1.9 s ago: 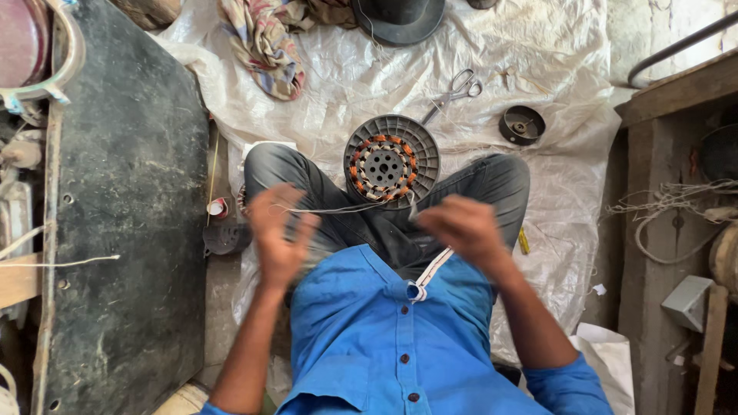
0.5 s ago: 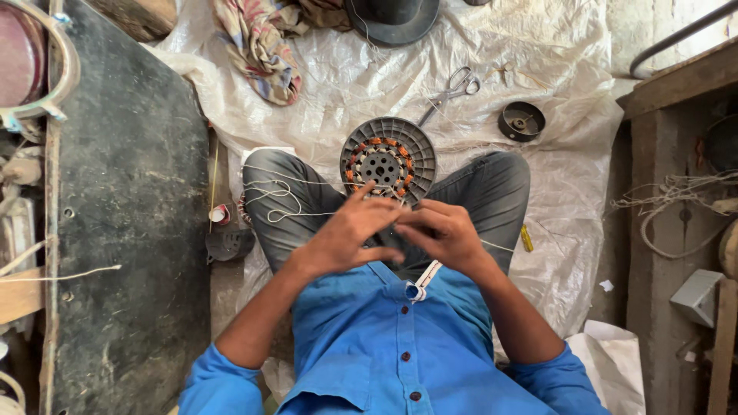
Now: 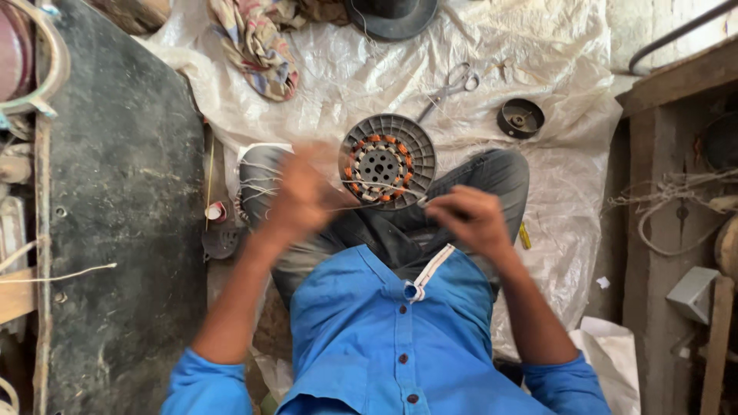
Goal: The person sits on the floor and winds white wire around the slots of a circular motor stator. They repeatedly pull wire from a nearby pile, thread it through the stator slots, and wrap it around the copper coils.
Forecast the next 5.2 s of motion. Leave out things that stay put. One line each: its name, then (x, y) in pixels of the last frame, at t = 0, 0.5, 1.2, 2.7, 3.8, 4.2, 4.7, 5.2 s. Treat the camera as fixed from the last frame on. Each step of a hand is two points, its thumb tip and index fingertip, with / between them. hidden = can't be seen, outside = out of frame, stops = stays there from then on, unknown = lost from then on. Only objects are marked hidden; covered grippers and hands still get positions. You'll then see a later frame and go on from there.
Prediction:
white binding wire: (369, 184) (327, 197) (270, 189) (308, 196) (286, 192) stops
left hand: (342, 201)/(332, 171) (260, 168)/(245, 155) (360, 222)/(352, 182) (394, 274)/(387, 269) (382, 206)/(377, 204) (367, 208)/(362, 204) (378, 214)/(373, 196) (380, 207)/(383, 199)
right hand: (432, 210)/(433, 202) (453, 201)/(455, 194) (422, 221)/(421, 215) (491, 163)/(489, 154) (396, 199)/(394, 194) (398, 177)/(396, 171) (389, 183)/(390, 176) (383, 188)/(384, 181)

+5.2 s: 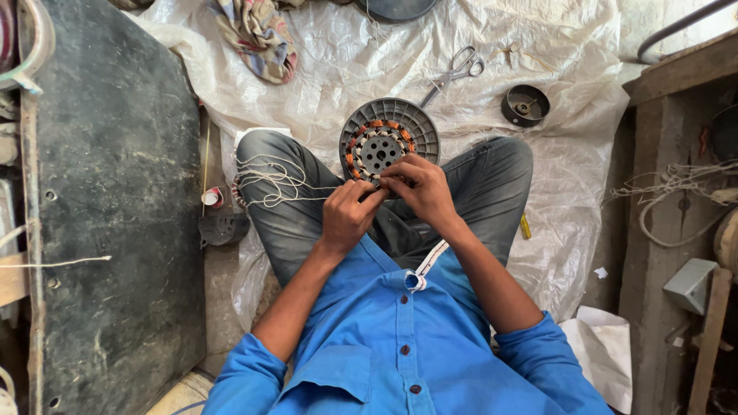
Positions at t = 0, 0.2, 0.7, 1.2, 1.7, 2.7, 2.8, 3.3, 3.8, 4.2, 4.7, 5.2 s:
white binding wire: (283, 184) (282, 183) (283, 190) (284, 186) (283, 188) (379, 195) (378, 196) (372, 190) (374, 193) (425, 189) (453, 181) (469, 188)
left hand: (381, 199)/(384, 190) (383, 202)/(379, 193) (391, 265)/(393, 262) (356, 201)/(362, 195) (364, 213)/(359, 209) (365, 211)/(362, 209) (366, 212)/(364, 210) (353, 210)/(351, 209) (362, 206)/(358, 202) (364, 212)/(361, 211) (356, 201)/(354, 197) (359, 186)/(368, 185)
right hand: (384, 180)/(385, 172) (387, 196)/(388, 179) (409, 232)/(399, 217) (655, 162)/(653, 168) (451, 212)/(445, 211) (559, 165)/(584, 142) (460, 193)/(467, 166) (593, 169)/(613, 159) (455, 239)/(446, 236) (488, 180)/(501, 158) (559, 159)/(556, 157) (379, 205)/(372, 194)

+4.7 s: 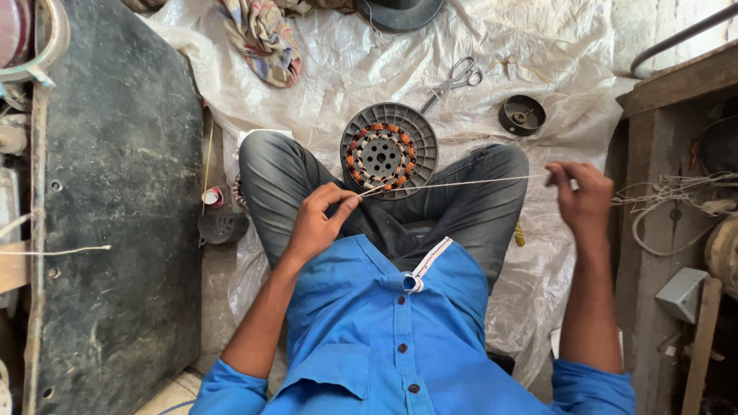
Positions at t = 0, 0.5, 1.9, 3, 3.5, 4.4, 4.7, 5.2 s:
white binding wire: (450, 184) (465, 191) (475, 192) (472, 181) (463, 188) (469, 196) stops
left hand: (355, 201)/(353, 198) (358, 186)/(367, 186) (368, 193)/(370, 180) (380, 197)/(378, 183) stops
right hand: (552, 166)/(550, 164) (377, 207)/(371, 195) (377, 177)/(376, 170) (574, 172)/(578, 177) (410, 209)/(413, 203) (383, 220)/(380, 219) (380, 220)/(376, 221) (376, 224)/(374, 219)

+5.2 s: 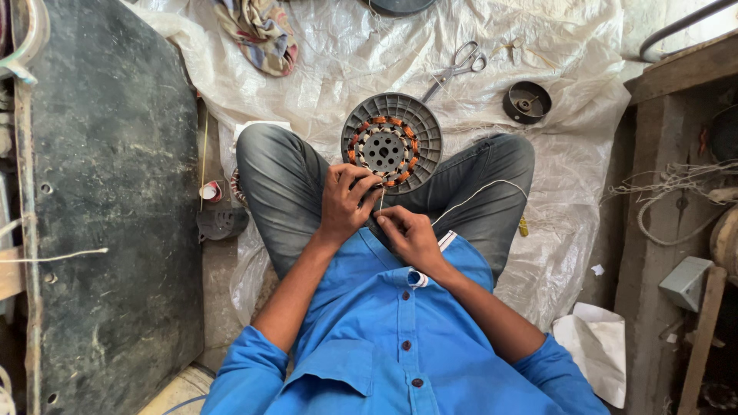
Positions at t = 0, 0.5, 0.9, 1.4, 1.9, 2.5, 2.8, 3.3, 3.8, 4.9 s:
white binding wire: (475, 193) (414, 221) (412, 233) (420, 214) (386, 219) (388, 222) (322, 168) (341, 170) (287, 188) (283, 189)
left hand: (381, 191)/(379, 179) (390, 234)/(389, 227) (404, 256)/(404, 219) (357, 246)/(361, 237) (330, 233)/(342, 228) (378, 240)/(385, 220) (218, 139)/(186, 119) (249, 144)/(262, 152) (367, 226)/(370, 225) (392, 240)/(391, 216)
right hand: (380, 220)/(378, 215) (443, 221)/(442, 216) (428, 234)/(431, 228) (483, 192)/(487, 187) (428, 221)/(431, 213) (404, 227)/(404, 217) (463, 187)/(466, 182) (451, 199)/(453, 190) (423, 218)/(424, 208) (401, 226)/(402, 218)

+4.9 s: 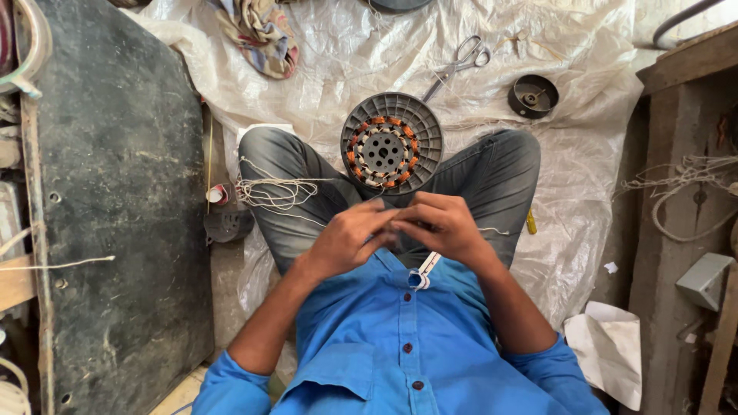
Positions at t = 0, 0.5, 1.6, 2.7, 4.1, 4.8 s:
left hand: (392, 240)/(390, 216) (363, 213)/(350, 176) (378, 223)/(374, 215) (401, 232)/(405, 241) (388, 204)/(396, 207) (384, 205)/(380, 201)
right hand: (400, 226)/(401, 218) (417, 211)/(416, 202) (463, 186)/(466, 184) (407, 227)/(401, 224) (408, 190)/(408, 184) (391, 172)/(392, 165)

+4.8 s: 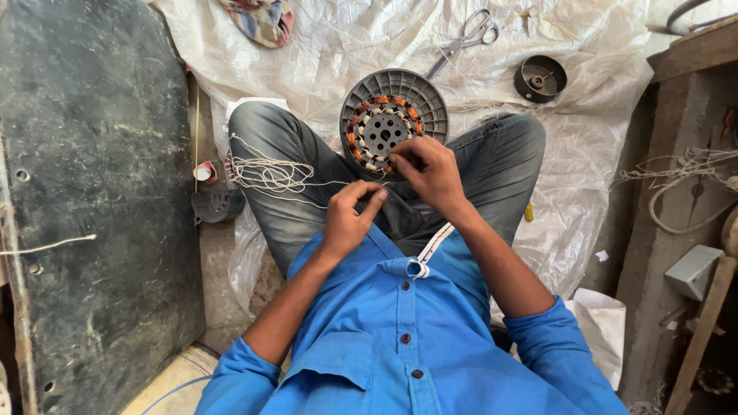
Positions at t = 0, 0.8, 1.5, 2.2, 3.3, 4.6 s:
white binding wire: (277, 175) (274, 178) (277, 177) (278, 186) (297, 173) (408, 170)
left hand: (385, 194)/(382, 189) (385, 183)/(384, 171) (390, 195)/(388, 192) (390, 225)/(397, 235) (368, 187)/(374, 193) (366, 193)/(367, 191)
right hand: (395, 159)/(396, 151) (392, 155)/(394, 149) (369, 249)/(363, 234) (428, 212)/(419, 206) (592, 138)/(619, 124) (582, 142)/(584, 142)

